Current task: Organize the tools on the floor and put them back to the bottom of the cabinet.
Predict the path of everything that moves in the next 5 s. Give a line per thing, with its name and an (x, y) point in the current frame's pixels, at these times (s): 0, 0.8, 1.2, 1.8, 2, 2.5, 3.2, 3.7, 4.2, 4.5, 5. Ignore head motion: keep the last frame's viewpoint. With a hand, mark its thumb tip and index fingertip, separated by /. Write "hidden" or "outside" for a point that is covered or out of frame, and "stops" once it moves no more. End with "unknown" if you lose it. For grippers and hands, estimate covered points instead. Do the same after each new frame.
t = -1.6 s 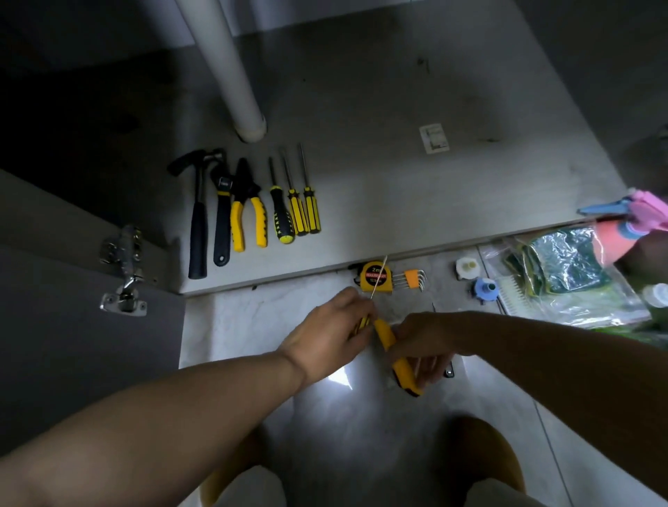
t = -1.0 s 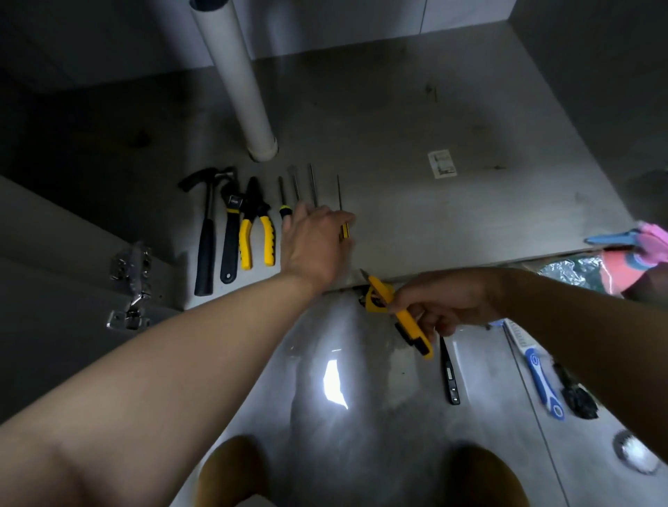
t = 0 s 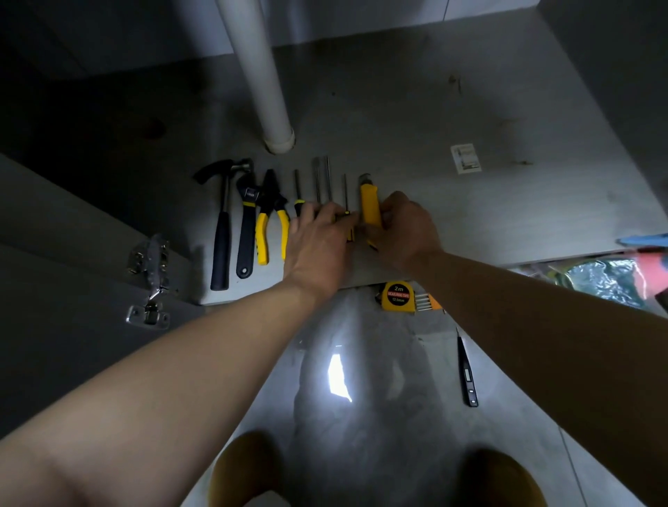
yellow tape measure: (398, 296) (409, 295) (394, 260) (364, 191) (332, 160) (344, 146) (369, 155) (358, 148) stops
hex key set in orange holder: (431, 302) (438, 300) (436, 315) (427, 211) (410, 163) (392, 147) stops
black voltage tester pen: (466, 371) (466, 371) (466, 371) (466, 371) (466, 371) (466, 371) (466, 371) (464, 367) (437, 346) (447, 237) (399, 221)
left hand: (350, 237)/(358, 213) (395, 320)/(432, 293) (368, 329)/(398, 305) (377, 205)/(364, 159) (344, 173)/(334, 143) (347, 157)/(339, 121) (365, 166)/(376, 142) (438, 364)/(434, 363) (458, 354)/(451, 366) (420, 249)/(426, 259) (383, 256)/(391, 243)
right hand: (364, 223)/(383, 212) (446, 319)/(439, 277) (444, 320)/(440, 291) (433, 208)/(432, 211) (415, 171)/(414, 170) (404, 151)/(411, 146) (440, 219)/(432, 222) (451, 391)/(467, 386) (430, 386)/(441, 388) (439, 270)/(460, 279) (411, 241)/(428, 241)

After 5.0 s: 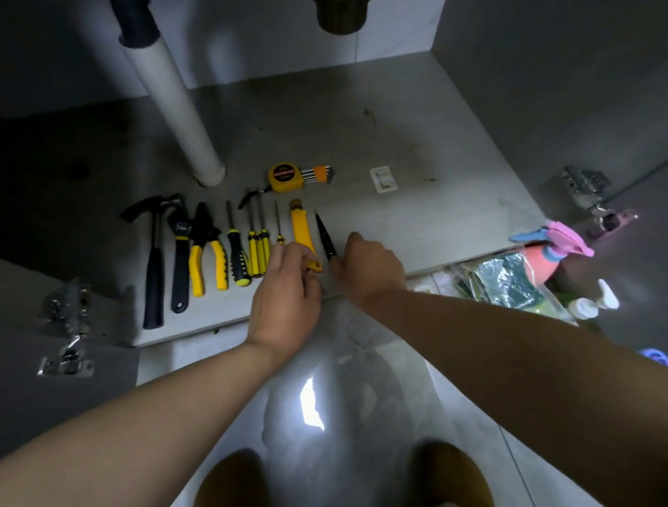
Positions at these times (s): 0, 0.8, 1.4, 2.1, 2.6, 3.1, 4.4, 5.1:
small blue plastic valve part: hidden (433, 315) (409, 252) (336, 188) stops
small white plastic valve part: hidden hidden (360, 291) (292, 224) (312, 233) (350, 227) (343, 228) (343, 228)
blue and white scrub brush: (479, 348) (479, 348) (479, 348) (479, 348) (479, 348) (479, 348) (478, 353) (419, 356)
small crumpled black bundle: (518, 372) (518, 372) (518, 372) (518, 372) (518, 372) (518, 372) (518, 372) (540, 371)
left hand: (310, 274)/(316, 261) (411, 315)/(428, 298) (377, 311)/(374, 288) (307, 226)/(299, 217) (329, 233)/(307, 235) (292, 234)/(299, 228) (450, 395)/(451, 396) (429, 375)/(425, 378)
right hand: (337, 258)/(353, 256) (443, 321)/(435, 303) (406, 270)/(409, 253) (333, 189)/(344, 182) (308, 254)/(310, 219) (343, 232)/(356, 219) (490, 381)/(498, 369) (486, 389)/(489, 368)

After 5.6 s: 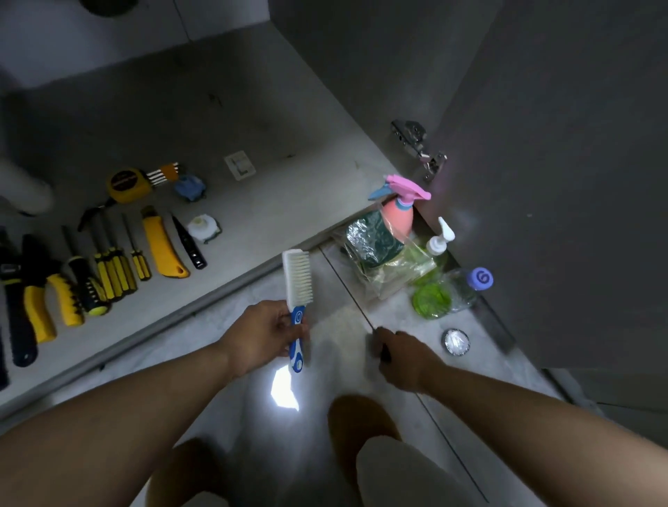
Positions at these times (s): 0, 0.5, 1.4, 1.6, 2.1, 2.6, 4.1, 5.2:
blue and white scrub brush: (297, 310) (171, 227) (179, 207) (212, 201) (206, 198) (207, 197) (225, 206) (225, 206)
small crumpled black bundle: (384, 351) (270, 198) (224, 157) stops
round metal drain cap: (455, 342) (455, 342) hidden hidden hidden hidden (314, 301) (284, 231)
clear bag of green and yellow sponges: (376, 245) (376, 245) (376, 245) (376, 245) (376, 245) (376, 245) (376, 245) (358, 268)
left hand: (306, 326)/(306, 327) (208, 241)/(217, 252) (220, 217)/(218, 229) (213, 225)/(221, 223) (202, 235)/(211, 232) (215, 243)/(225, 239) (350, 306)/(353, 307) (273, 222)/(280, 207)
right hand: (385, 358)/(380, 346) (284, 215)/(281, 206) (217, 248)/(222, 233) (242, 240)/(248, 233) (234, 227)/(237, 208) (240, 228)/(236, 204) (348, 326)/(365, 302) (362, 267)/(357, 270)

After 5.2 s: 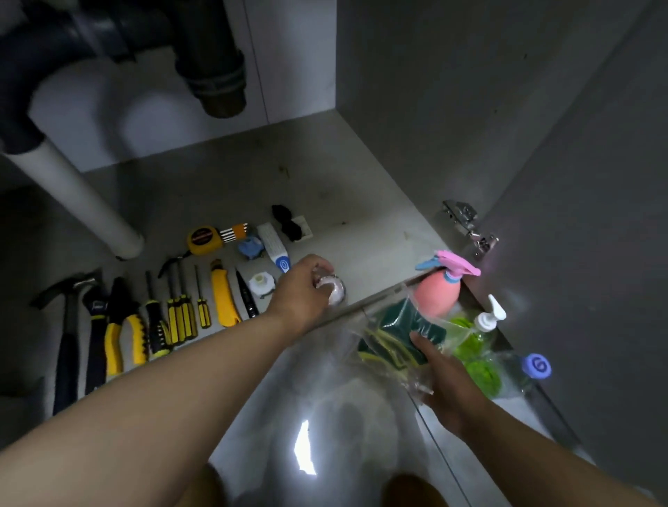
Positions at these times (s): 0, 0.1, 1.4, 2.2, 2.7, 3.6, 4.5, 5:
round metal drain cap: (330, 290) (328, 271) hidden hidden hidden hidden hidden hidden
clear bag of green and yellow sponges: (403, 337) (403, 336) (361, 186) (319, 230) (281, 232) (340, 185) (403, 161) (412, 166)
left hand: (326, 285)/(333, 272) (323, 272)/(332, 262) (322, 171)/(336, 181) (279, 222)/(269, 201) (292, 193)/(254, 201) (354, 172)/(352, 191) (418, 178)/(399, 162) (401, 178)/(397, 171)
right hand: (409, 338)/(402, 339) (412, 337)/(403, 338) (388, 202)/(374, 202) (347, 187)/(352, 204) (283, 220)/(313, 198) (369, 204)/(374, 225) (449, 234)/(435, 225) (459, 245)/(447, 241)

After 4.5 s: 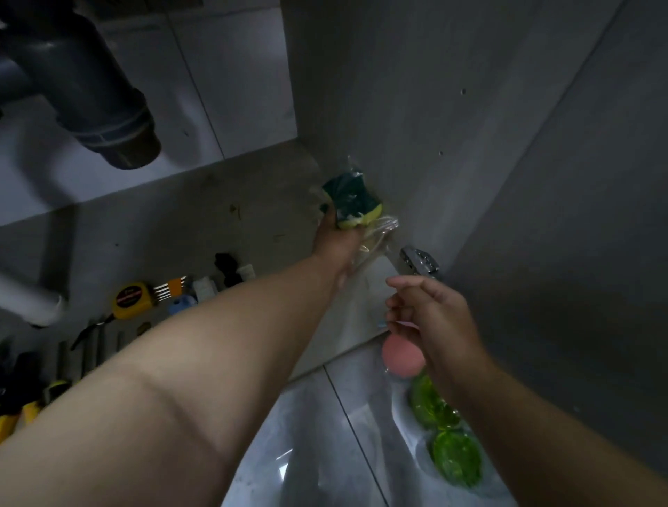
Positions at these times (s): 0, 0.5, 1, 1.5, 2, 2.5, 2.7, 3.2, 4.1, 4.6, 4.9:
clear bag of green and yellow sponges: (354, 204) (352, 215) (340, 214) stops
clear bottle with purple cap and green liquid: (457, 458) (457, 458) (457, 458) (453, 483) (312, 357) (306, 422) (320, 459) outside (331, 424) (378, 271) (380, 269)
green soap pump bottle: (433, 404) (433, 404) (433, 404) (433, 404) (434, 405) (440, 396) (431, 410) (262, 419) (158, 432) (205, 368) (212, 368)
left hand: (372, 222)/(353, 202) (343, 230)/(341, 219) (347, 423)/(354, 418) outside/(398, 424) (332, 387)/(294, 332) (319, 485)/(319, 400) outside/(339, 442) unknown
right hand: (402, 297)/(386, 285) (416, 309)/(401, 305) (495, 432)/(499, 422) (449, 478)/(472, 470) (424, 426)/(434, 444) (454, 384)/(460, 393) (438, 382)/(451, 411) (206, 297)/(236, 366) outside/(297, 369) (347, 275)/(400, 247) (360, 282)/(403, 258)

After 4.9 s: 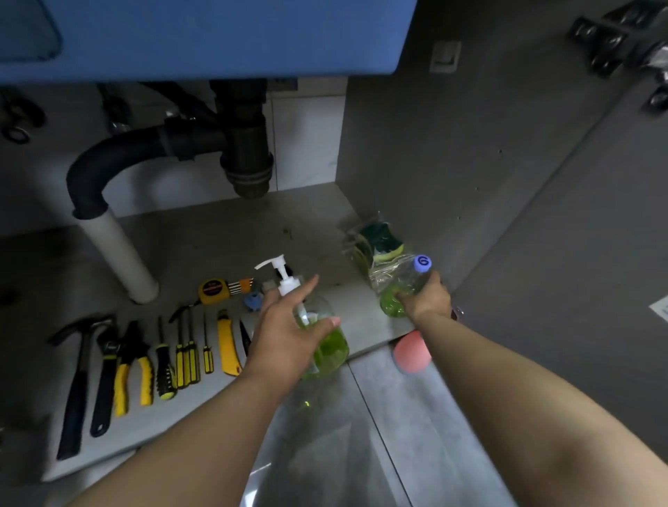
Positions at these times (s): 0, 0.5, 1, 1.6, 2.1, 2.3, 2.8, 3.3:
green soap pump bottle: (313, 332) (322, 337) (329, 285) (330, 266) stops
pink spray bottle: (412, 352) (412, 352) (412, 352) (412, 352) (416, 347) (416, 347) (370, 355) (366, 305)
left hand: (339, 316)/(319, 271) (353, 324)/(304, 291) (335, 298)/(317, 263) (281, 299)/(288, 295) (340, 344)/(350, 338) (353, 352)/(359, 348) (376, 402)/(363, 338) (361, 351)/(343, 306)
right hand: (394, 294)/(423, 281) (329, 288)/(327, 283) (319, 287)/(331, 265) (327, 274)/(350, 245) (429, 334)/(445, 329) (426, 326)/(439, 325) (395, 327)/(393, 326) (341, 323)/(359, 305)

